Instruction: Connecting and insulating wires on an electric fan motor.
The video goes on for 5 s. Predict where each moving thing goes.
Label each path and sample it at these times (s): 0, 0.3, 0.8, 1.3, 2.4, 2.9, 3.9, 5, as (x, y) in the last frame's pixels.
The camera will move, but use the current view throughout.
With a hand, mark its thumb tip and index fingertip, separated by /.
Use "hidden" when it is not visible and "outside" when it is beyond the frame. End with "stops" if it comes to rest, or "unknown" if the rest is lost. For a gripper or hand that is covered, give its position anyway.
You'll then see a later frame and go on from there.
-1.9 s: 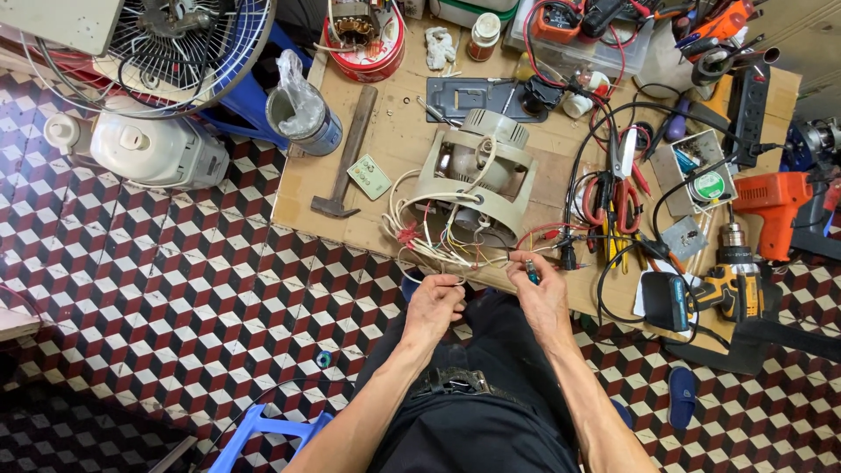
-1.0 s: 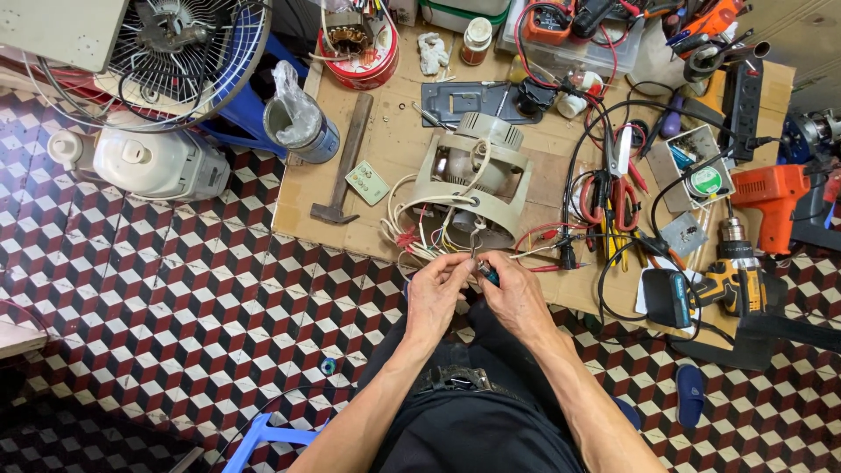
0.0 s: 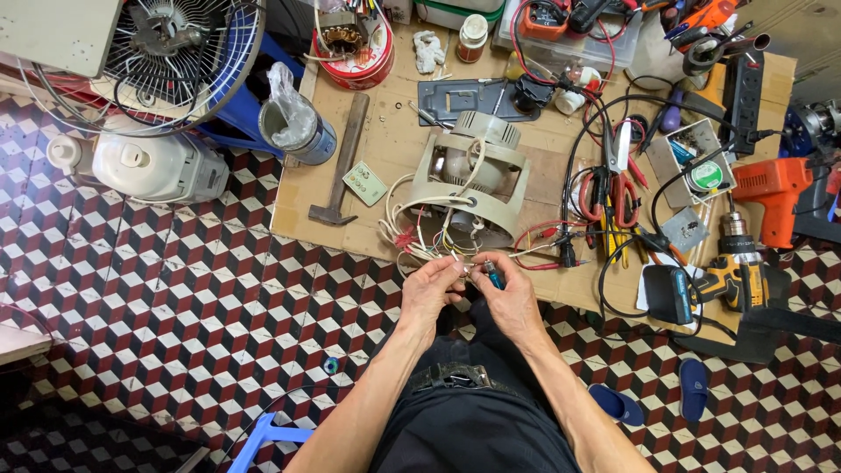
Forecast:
teal lighter: (494, 276) (495, 276) (493, 275) (526, 282) (532, 279) (530, 284) (524, 296) (523, 296)
left hand: (458, 267)/(461, 262) (456, 262)/(456, 265) (452, 256)/(454, 259) (447, 257)/(449, 258) (456, 276)/(447, 259) (457, 276)/(460, 267) (460, 276)/(461, 268) (478, 298)/(480, 290)
right hand: (474, 273)/(474, 262) (475, 273)/(475, 263) (473, 275)/(473, 265) (506, 273)/(503, 270) (510, 265)/(507, 264) (516, 266)/(513, 264) (511, 271)/(509, 270) (509, 272)/(504, 268)

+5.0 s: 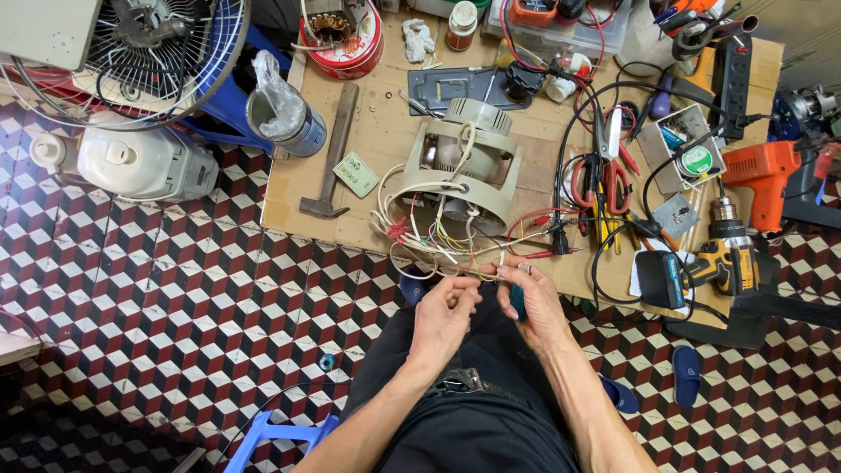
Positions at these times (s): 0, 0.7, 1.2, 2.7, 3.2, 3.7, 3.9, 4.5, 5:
teal lighter: (519, 292) (504, 262) (505, 255) (504, 268) (507, 268) (513, 276) (513, 277) (511, 263) (511, 265)
left hand: (473, 293)/(476, 285) (475, 279)/(471, 273) (469, 278)/(464, 278) (467, 274)/(465, 272) (467, 275)/(467, 271) (465, 279)/(462, 275) (468, 278)/(466, 265) stops
right hand: (505, 267)/(500, 263) (482, 250)/(481, 257) (482, 246)/(484, 254) (486, 257)/(482, 264) (492, 252)/(489, 257) (502, 248)/(498, 253) (500, 247)/(496, 248) (490, 247)/(488, 258) (489, 251)/(487, 254)

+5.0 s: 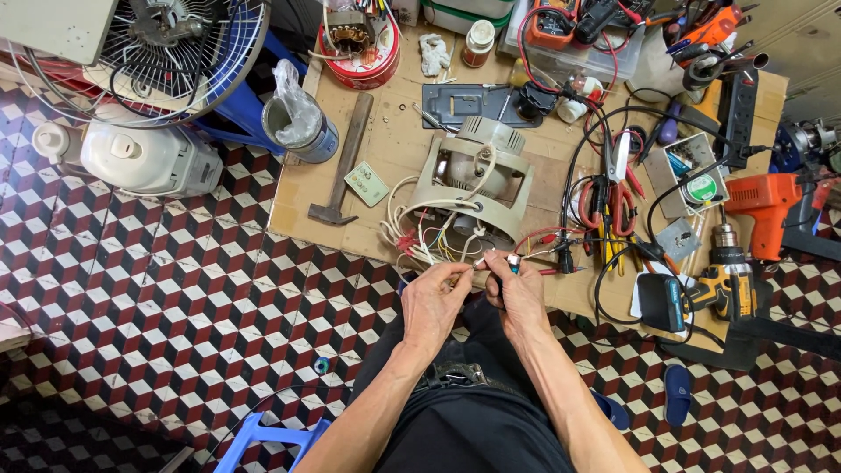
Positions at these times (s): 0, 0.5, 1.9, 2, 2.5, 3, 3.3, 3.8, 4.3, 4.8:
teal lighter: (511, 268) (509, 270) (513, 270) (514, 270) (510, 274) (511, 274) (510, 279) (505, 289) stops

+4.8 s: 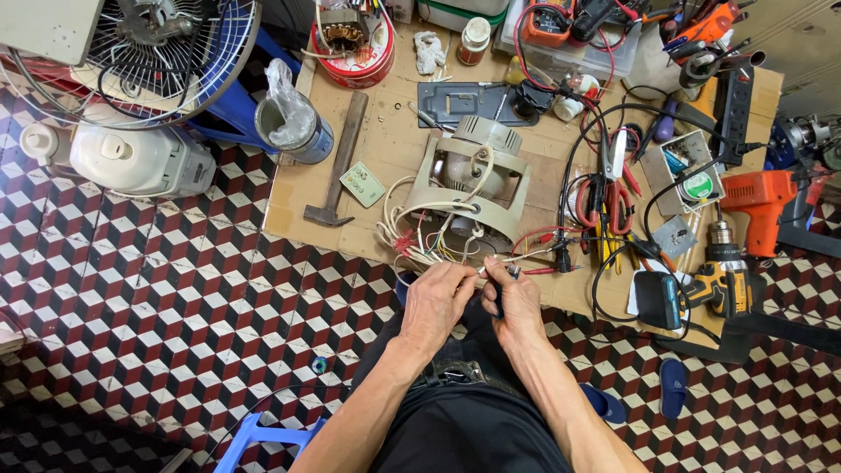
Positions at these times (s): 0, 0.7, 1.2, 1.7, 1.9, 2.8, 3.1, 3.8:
teal lighter: (503, 285) (497, 288) (499, 285) (493, 293) (488, 293) (468, 287) stops
motor wires with white sleeves: (478, 269) (470, 270) (466, 274) (457, 281) (453, 282) (444, 290) stops
left hand: (473, 281)/(470, 273) (464, 282)/(463, 270) (458, 289)/(456, 278) (448, 288)/(457, 289) (443, 289)/(452, 290) (430, 294)/(440, 288) stops
right hand: (490, 260)/(490, 265) (482, 267)/(485, 267) (479, 268)/(476, 271) (470, 276)/(471, 279) (466, 278)/(468, 284) (456, 296)/(455, 282) stops

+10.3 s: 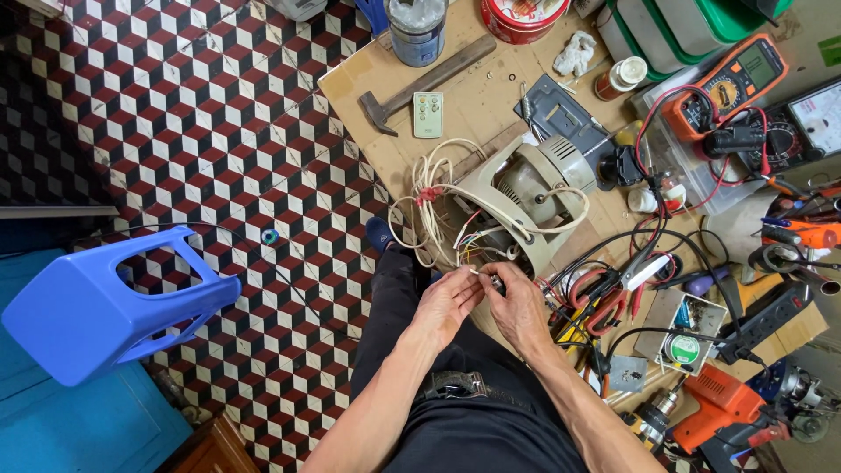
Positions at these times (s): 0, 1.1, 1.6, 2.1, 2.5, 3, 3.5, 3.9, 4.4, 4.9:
left hand: (464, 267)/(470, 269) (463, 264)/(467, 266) (469, 270)/(473, 269) (468, 268)/(474, 268) (470, 269)/(477, 270) (463, 264)/(471, 265) (464, 262)/(473, 261) (459, 261)/(469, 260) (458, 260)/(470, 260) (453, 254)/(465, 254)

